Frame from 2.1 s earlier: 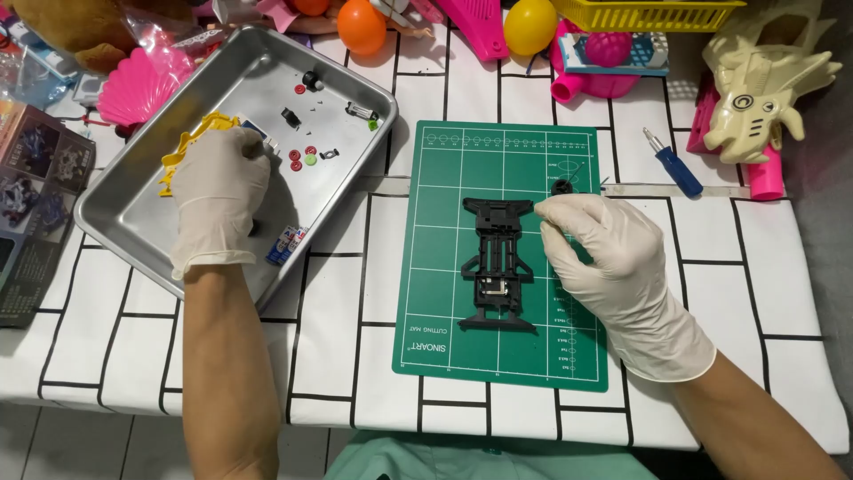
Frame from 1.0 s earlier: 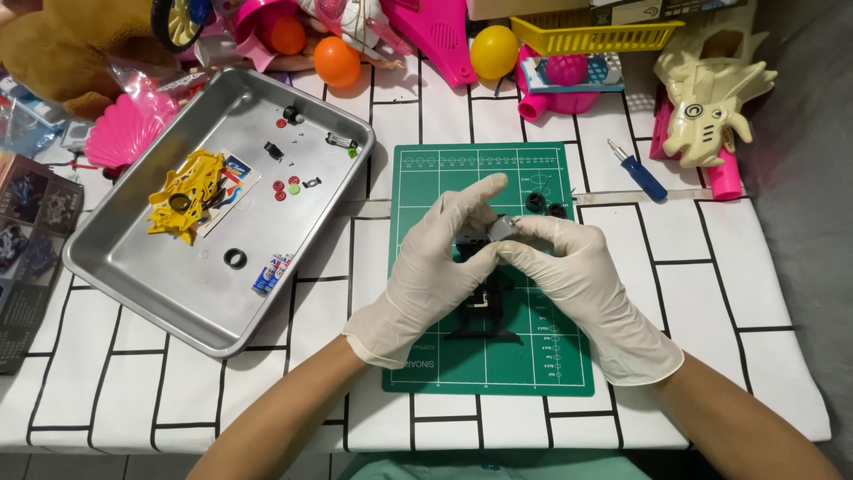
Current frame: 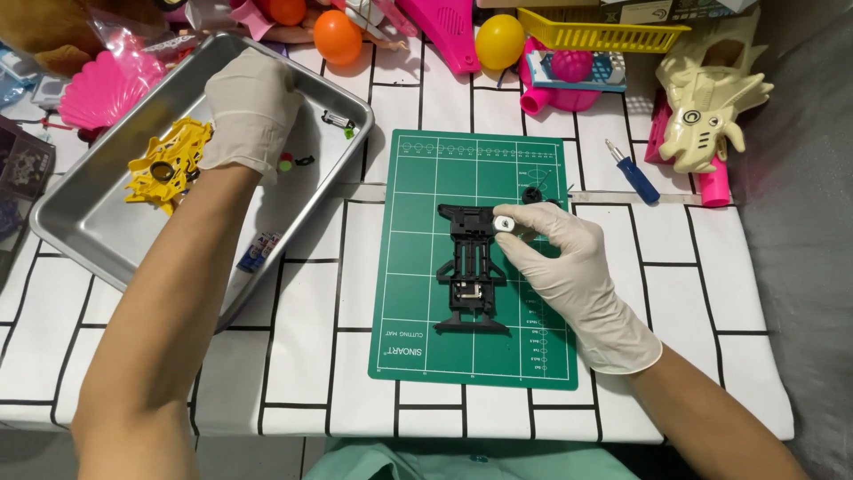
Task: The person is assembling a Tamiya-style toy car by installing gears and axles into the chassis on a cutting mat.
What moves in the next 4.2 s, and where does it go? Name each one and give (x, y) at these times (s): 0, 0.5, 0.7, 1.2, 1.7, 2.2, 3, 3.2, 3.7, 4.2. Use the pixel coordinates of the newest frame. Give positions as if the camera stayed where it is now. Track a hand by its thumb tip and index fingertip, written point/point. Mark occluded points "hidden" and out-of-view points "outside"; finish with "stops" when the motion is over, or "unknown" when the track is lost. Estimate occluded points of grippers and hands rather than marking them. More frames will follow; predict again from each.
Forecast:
small silver and blue motor: (504, 224) (501, 227) (503, 224) (507, 204) (518, 220) (517, 217) (502, 230) (501, 231) (501, 233) (500, 241)
tiny white pinion gear: hidden hidden hidden hidden (478, 214) (468, 217) (480, 231) (481, 233) (482, 235) hidden
left hand: (288, 96)/(290, 98) (278, 65)/(269, 76) (384, 112)/(381, 99) (477, 198)/(474, 181) (476, 215)/(479, 200) (471, 214)/(470, 198) (476, 221)/(483, 211) (479, 226)/(485, 213) (481, 227)/(485, 217) (476, 232)/(483, 228)
right hand: (500, 235)/(496, 208) (497, 237)/(496, 211) (498, 232)/(491, 211) (502, 215)/(491, 193) (513, 228)/(504, 197) (508, 232)/(510, 196) (495, 239)/(498, 208) (497, 240)/(495, 209) (491, 246)/(493, 214) (490, 247)/(488, 224)

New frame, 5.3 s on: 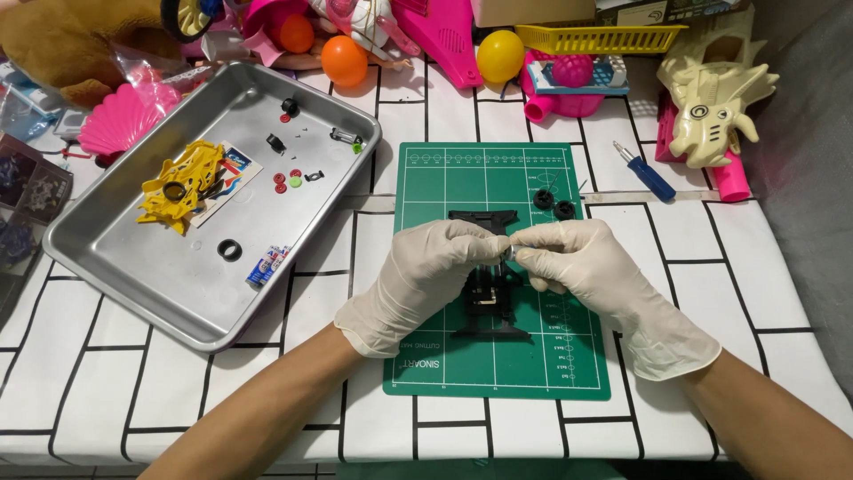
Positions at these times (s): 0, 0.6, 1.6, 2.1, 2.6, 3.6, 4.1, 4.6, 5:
small silver and blue motor: (517, 251) (520, 250) (517, 253) (524, 246) (511, 262) (510, 268) (509, 270) (522, 248) (515, 258)
tiny white pinion gear: hidden hidden hidden (506, 247) hidden hidden hidden (505, 252) (511, 266)
left hand: (484, 240)/(500, 252) (500, 256)/(499, 247) (508, 261)/(503, 243) (510, 246)/(508, 228) (507, 260)/(532, 220) (508, 269)/(526, 232) (510, 270)/(528, 233) (494, 232)/(530, 198) (521, 273)/(530, 205)
right hand: (518, 253)/(503, 243) (512, 254)/(505, 235) (519, 250)/(511, 231) (518, 252)/(516, 230) (512, 267)/(508, 240) (512, 266)/(508, 244) (509, 267)/(507, 246) (508, 257)/(507, 224) (508, 263)/(502, 235)

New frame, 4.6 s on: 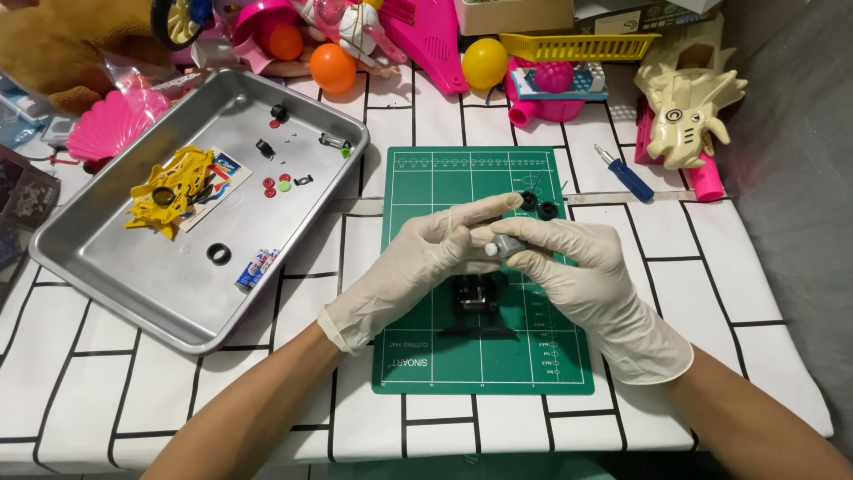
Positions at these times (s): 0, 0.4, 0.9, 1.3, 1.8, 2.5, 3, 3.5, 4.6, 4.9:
small silver and blue motor: (507, 245) (501, 256) (495, 254) (494, 250) (496, 250) (496, 245) (497, 247) (496, 242) (487, 243) (483, 249)
left hand: (477, 228)/(513, 198) (505, 269)/(513, 205) (501, 263)/(511, 204) (496, 234)/(507, 191) (500, 242)/(512, 202) (482, 231)/(503, 193) (502, 248)/(509, 197) (494, 238)/(504, 195) (513, 269)/(495, 187) (510, 270)/(499, 198)
right hand: (493, 254)/(492, 223) (494, 261)/(488, 234) (493, 263)/(483, 237) (488, 255)/(479, 231) (488, 257)/(481, 233) (494, 253)/(485, 228) (494, 254)/(485, 232) (486, 251)/(481, 221) (487, 250)/(494, 234) (481, 263)/(491, 242)

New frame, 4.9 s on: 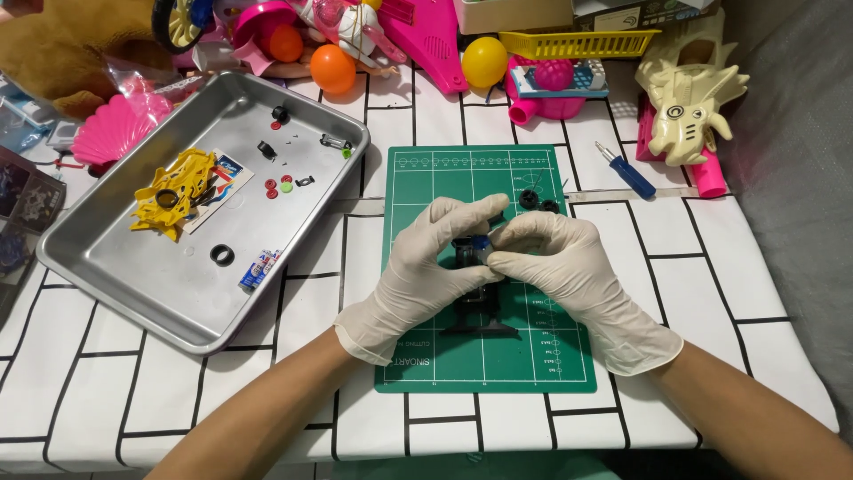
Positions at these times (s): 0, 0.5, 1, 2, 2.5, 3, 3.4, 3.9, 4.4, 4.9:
black toy car chassis: (477, 285) (477, 285) (477, 285) (477, 285) (477, 285) (477, 285) (477, 285) (477, 285) (467, 275) (472, 260)
small silver and blue motor: (481, 248) (477, 280) (474, 293) (476, 296) (477, 295) (478, 294) (474, 297) hidden hidden hidden
left hand: (509, 269)/(497, 198) (472, 270)/(482, 253) (468, 297)/(471, 279) (468, 289)/(467, 282) (462, 293)/(465, 285) (471, 298)/(467, 271) (470, 297)/(464, 269) (471, 295)/(465, 269) (472, 302)/(455, 243) (484, 281)/(457, 220)
right hand: (480, 262)/(490, 241) (480, 282)/(474, 275) (474, 295)/(470, 295) (479, 294)/(477, 295) (479, 297)/(484, 302) (484, 287)/(485, 288) (479, 292)/(482, 293) (480, 295)/(486, 295) (479, 299)/(480, 284) (481, 282)/(484, 274)

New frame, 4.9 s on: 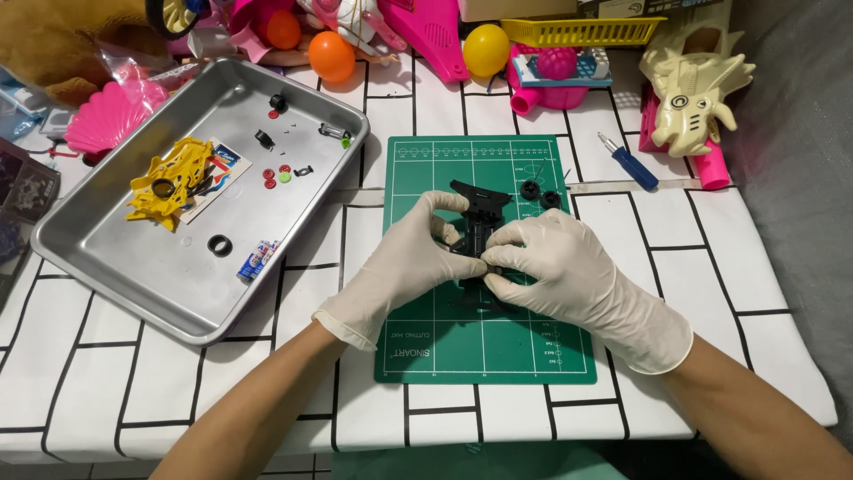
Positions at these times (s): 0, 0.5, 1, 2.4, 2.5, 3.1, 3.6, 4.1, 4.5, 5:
black toy car chassis: (477, 245) (483, 230) (477, 219) (474, 225) (475, 226) (479, 227) (481, 226) (479, 233) (479, 241) (480, 245)
small silver and blue motor: hidden hidden (481, 246) hidden hidden (482, 252) (480, 249) (476, 253) (478, 260) (479, 264)
left hand: (486, 270)/(459, 209) (499, 264)/(490, 238) (500, 236)/(485, 226) (518, 258)/(491, 249) (516, 254)/(490, 247) (503, 247)/(487, 239) (460, 232)/(458, 211) (454, 237)/(459, 222) (452, 244)/(459, 230) (453, 247)/(459, 234)
right hand: (483, 271)/(486, 264) (483, 261)/(486, 258) (508, 224)/(505, 210) (501, 241)/(496, 227) (501, 242)/(496, 228) (506, 238)/(501, 226) (503, 238)/(499, 224) (504, 246)/(503, 226) (516, 252)/(500, 233) (511, 254)/(501, 239)

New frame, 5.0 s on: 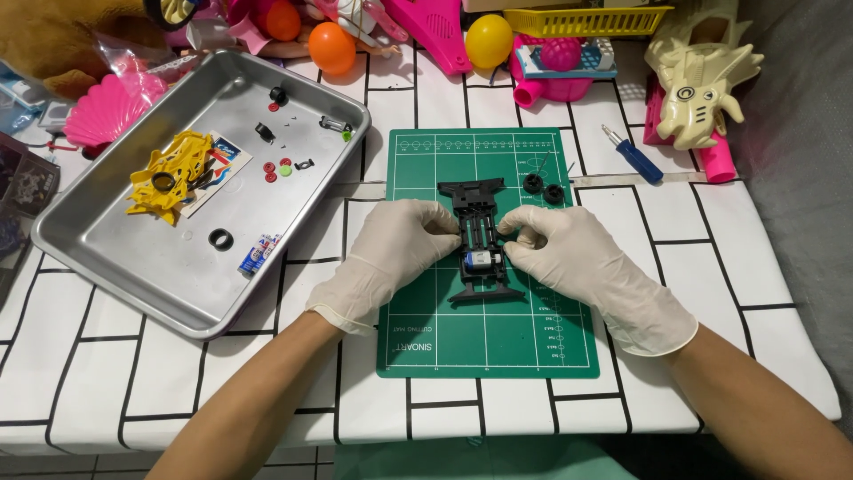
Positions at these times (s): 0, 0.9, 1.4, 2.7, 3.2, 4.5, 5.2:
black wheel with metal axle: (553, 193) (553, 193) (553, 193) (553, 193) (553, 193) (562, 221) hidden
small light green gear: (285, 169) (285, 169) (285, 169) (285, 169) (285, 169) (271, 154) hidden
left hand: (453, 242)/(458, 229) (407, 174)/(403, 182) (348, 142)/(339, 147) (211, 248)/(227, 235) (258, 180)/(283, 162) (265, 168)/(279, 149) (380, 174)/(389, 158)
right hand: (511, 248)/(501, 233) (509, 225)/(500, 223) (514, 223)/(503, 220) (631, 142)/(620, 125) (563, 187)/(565, 168) (565, 196)/(552, 203) (544, 256)/(522, 249)

